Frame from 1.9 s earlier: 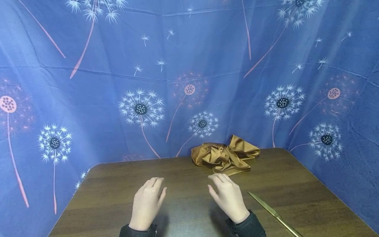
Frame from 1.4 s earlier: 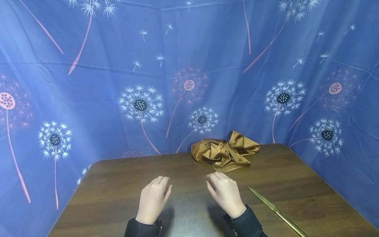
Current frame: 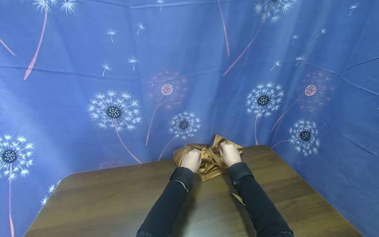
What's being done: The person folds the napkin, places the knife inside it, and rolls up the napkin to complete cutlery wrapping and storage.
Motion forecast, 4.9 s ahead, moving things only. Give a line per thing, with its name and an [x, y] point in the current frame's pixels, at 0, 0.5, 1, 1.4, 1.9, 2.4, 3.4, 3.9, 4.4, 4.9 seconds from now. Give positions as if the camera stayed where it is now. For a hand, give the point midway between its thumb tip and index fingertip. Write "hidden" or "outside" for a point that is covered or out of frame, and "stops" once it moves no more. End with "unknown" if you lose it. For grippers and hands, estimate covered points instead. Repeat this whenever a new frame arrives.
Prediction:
gold satin napkin: [209, 158] [211, 153] [209, 158] [204, 168] [183, 163] [168, 156] [168, 208] [171, 206] stops
left hand: [203, 159] [214, 167] [205, 159] [183, 149] [142, 140] [104, 137] outside [135, 210] [142, 192] [134, 196]
right hand: [225, 151] [221, 161] [222, 153] [221, 143] [221, 128] [216, 119] [225, 193] [217, 199] outside outside

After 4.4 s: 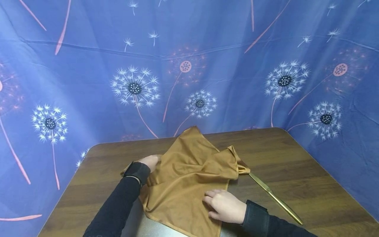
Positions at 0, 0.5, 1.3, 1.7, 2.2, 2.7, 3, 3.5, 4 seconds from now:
gold satin napkin: [188, 178] [188, 179] [181, 183] [182, 187] stops
left hand: [161, 165] [153, 167] [131, 202] [130, 219] [132, 220] [140, 169] [144, 162] [144, 166] [145, 160]
right hand: [210, 210] [212, 209] [229, 202] [236, 201] [236, 199] [221, 161] [214, 149] [207, 149] [212, 146]

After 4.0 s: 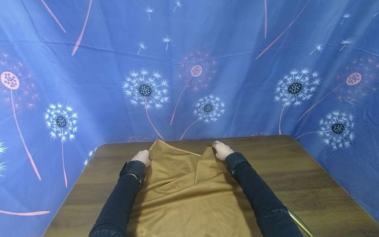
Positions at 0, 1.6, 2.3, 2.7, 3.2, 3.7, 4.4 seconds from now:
left hand: [152, 162] [139, 169] [149, 193] [149, 202] [154, 204] stops
right hand: [220, 151] [241, 152] [232, 175] [233, 192] [240, 195] [242, 197] [244, 202]

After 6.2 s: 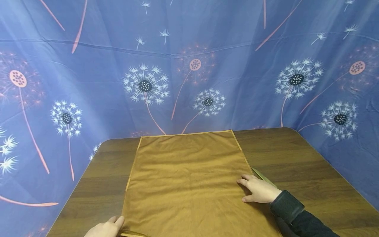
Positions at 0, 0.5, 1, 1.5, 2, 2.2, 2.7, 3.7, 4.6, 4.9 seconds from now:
right hand: [245, 193] [244, 193] [244, 193] [243, 188] [246, 186] [247, 183] [247, 178] [244, 195] [212, 196] [183, 208]

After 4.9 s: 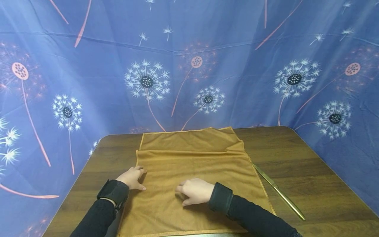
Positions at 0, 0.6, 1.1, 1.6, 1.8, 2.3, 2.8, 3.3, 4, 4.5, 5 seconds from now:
gold satin napkin: [194, 174] [194, 174] [194, 174] [194, 174] [194, 174] [195, 174] [195, 175] [196, 175] [198, 174] [200, 176] [208, 174]
left hand: [148, 183] [148, 183] [148, 183] [148, 183] [148, 183] [148, 183] [147, 183] [137, 180] [140, 182] [139, 182] [132, 185]
right hand: [183, 202] [142, 229] outside outside outside outside outside [145, 218] [177, 201] [201, 185] [231, 176]

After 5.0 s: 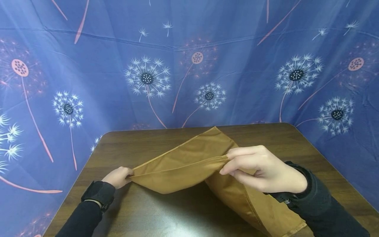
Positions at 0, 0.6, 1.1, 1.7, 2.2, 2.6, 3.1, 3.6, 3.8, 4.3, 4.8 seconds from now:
gold satin napkin: [208, 171] [210, 174] [205, 174] [202, 172] [201, 173] [198, 169] [197, 168] [197, 169] [197, 168] [198, 167] [200, 168]
left hand: [133, 182] [117, 184] [114, 181] [114, 182] [113, 182] [112, 181] [112, 182] [112, 182] [116, 180] [143, 167] [163, 158]
right hand: [231, 173] [230, 136] [220, 125] [214, 132] [213, 137] [210, 133] [209, 135] [208, 136] [210, 135] [226, 143] [249, 170]

